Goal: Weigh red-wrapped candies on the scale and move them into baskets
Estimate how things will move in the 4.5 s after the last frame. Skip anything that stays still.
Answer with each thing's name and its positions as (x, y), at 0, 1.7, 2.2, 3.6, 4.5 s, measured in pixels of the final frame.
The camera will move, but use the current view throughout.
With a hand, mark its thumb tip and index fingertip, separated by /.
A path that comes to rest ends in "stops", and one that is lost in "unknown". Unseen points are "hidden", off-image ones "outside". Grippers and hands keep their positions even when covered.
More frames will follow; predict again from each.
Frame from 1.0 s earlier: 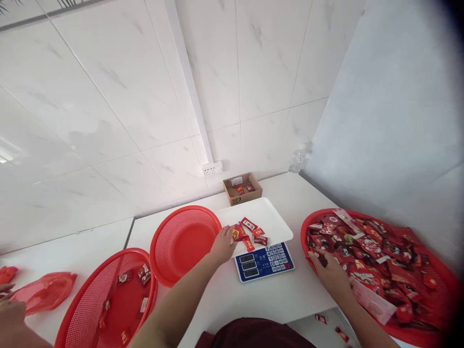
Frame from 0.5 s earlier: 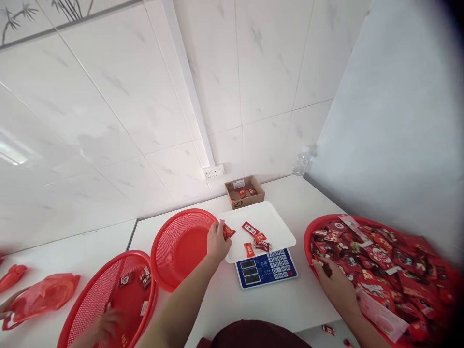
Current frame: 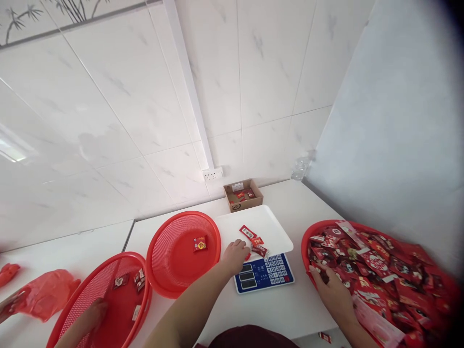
small orange-red candy: (246, 255) hidden (181, 260) stops
small red candy: (324, 276) (325, 278) (269, 250) (239, 230) (239, 230)
left hand: (243, 260)/(250, 254) (213, 257)/(204, 244) (206, 264)/(205, 257) (228, 281)/(228, 270) (224, 286)/(226, 273)
right hand: (312, 268)/(314, 266) (312, 268)/(315, 268) (265, 252)/(264, 246) unknown

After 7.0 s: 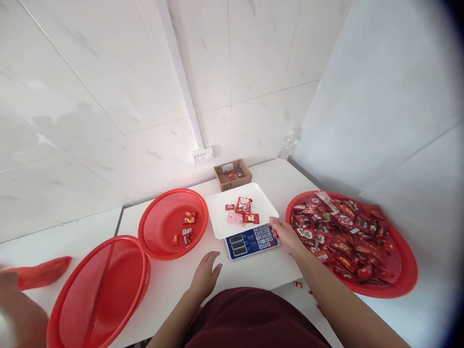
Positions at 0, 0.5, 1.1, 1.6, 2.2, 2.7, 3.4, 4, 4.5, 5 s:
red plastic basket: (173, 223) (173, 223) (173, 223) (173, 223) (173, 223) (174, 224) (163, 279) (96, 288) stops
red plastic basket: (99, 294) (99, 294) (99, 294) (99, 294) (99, 294) (99, 294) (99, 294) (146, 212) (167, 217) (176, 217)
left hand: (218, 265)/(221, 254) (223, 262)/(226, 252) (222, 263)/(226, 254) (225, 263)/(228, 254) (212, 262)/(214, 252) (166, 243)/(145, 240) (134, 250)/(135, 232) (135, 252)/(150, 245) (188, 236)/(189, 231) (232, 227)/(236, 216)
right hand: (269, 219)/(268, 220) (318, 239)/(319, 237) (324, 243)/(322, 242) unknown

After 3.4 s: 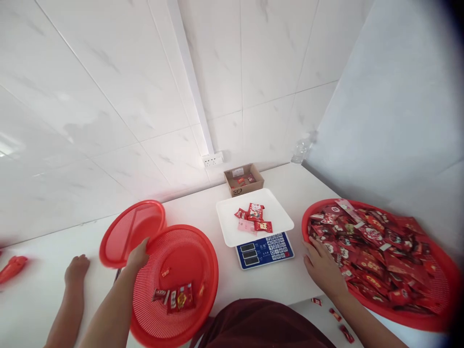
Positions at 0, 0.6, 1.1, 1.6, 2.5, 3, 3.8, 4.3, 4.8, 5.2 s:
red plastic basket: (174, 285) (108, 287) stops
red plastic basket: (132, 232) (161, 218) (180, 222) (186, 221) stops
small red candy: (239, 215) (239, 215) (239, 215) (239, 215) (227, 213) (221, 213) (179, 238) stops
pink candy packet: (246, 226) (246, 226) (246, 226) (248, 227) (199, 234) stops
red and white candy packet: (255, 212) (255, 212) (255, 212) (255, 212) (255, 212) (255, 212) (255, 212) (255, 210) (219, 219) (191, 226)
small red candy: (244, 216) (244, 216) (244, 216) (244, 216) (244, 216) (244, 216) (205, 210) (194, 218) stops
left hand: (145, 253)/(147, 235) (146, 254)/(160, 248) (198, 242)/(198, 236) (243, 234)/(247, 223) (242, 222)/(243, 209) (219, 217)/(224, 214) (214, 216)/(217, 209) (266, 221)/(265, 214) (206, 223)/(203, 214) (224, 249)/(225, 240)
right hand: (306, 254)/(302, 242) (305, 254)/(301, 243) (305, 255)/(301, 243) (305, 254)/(301, 243) (305, 254)/(301, 244) (305, 254)/(301, 244) (306, 254)/(301, 245) (306, 255)/(301, 245) (286, 246)/(282, 235) (264, 227)/(260, 223)

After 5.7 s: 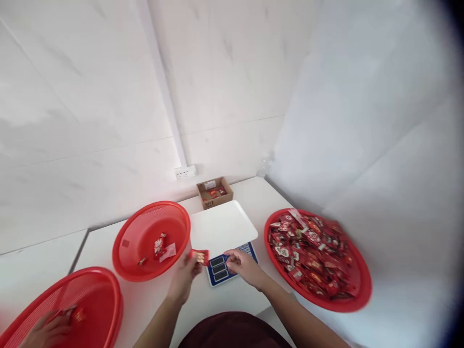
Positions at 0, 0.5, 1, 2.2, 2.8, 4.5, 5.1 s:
red candy packet with gold label: (200, 257) (172, 226) stops
handful of red candy packets: hidden hidden hidden (326, 240) (226, 258) (193, 292) (196, 296)
left hand: (196, 252)/(195, 253) (195, 264)/(197, 260) (203, 268)/(205, 267) (212, 267)/(212, 267) (212, 240)/(227, 242) (187, 272)/(195, 277) (192, 273)/(202, 278)
right hand: (229, 263)/(224, 255) (304, 265)/(312, 256) (282, 251)/(290, 238) (312, 238)/(313, 236) (223, 251)/(219, 244) (227, 224)/(226, 217) (218, 248)/(214, 241)

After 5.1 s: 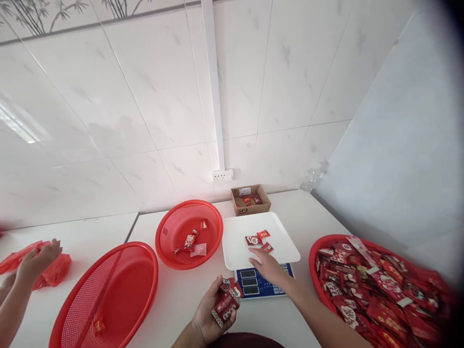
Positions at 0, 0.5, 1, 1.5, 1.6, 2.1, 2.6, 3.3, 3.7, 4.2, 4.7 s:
handful of red candy packets: (226, 301) (251, 312) (250, 315) (247, 319) (250, 319) (250, 321) (241, 317) (235, 310) (237, 313) (234, 311) (232, 314)
dark red candy: hidden (256, 293) (258, 253) (265, 255) stops
red packet with round white logo: hidden hidden hidden (257, 309) (260, 312) (266, 317) (266, 267) (250, 244) stops
left hand: (224, 276)/(233, 285) (227, 286)/(242, 284) unknown
right hand: (251, 259)/(247, 250) (258, 295)/(255, 291) (262, 260)/(262, 251) (266, 307)/(256, 298) (266, 311)/(259, 304) (274, 317)/(276, 318) (273, 268)/(273, 269) (360, 305)/(356, 293) (356, 285)/(354, 285) (380, 298)/(376, 294) (395, 286)/(395, 282)

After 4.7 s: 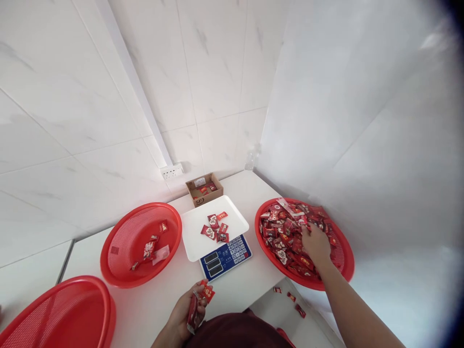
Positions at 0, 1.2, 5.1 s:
handful of red candy packets: (197, 304) (212, 295) hidden
left hand: (206, 284)/(205, 280) (210, 266)/(211, 265) (213, 249)/(218, 231)
right hand: (302, 226)/(303, 223) (209, 276)/(206, 262) (274, 247)/(278, 248)

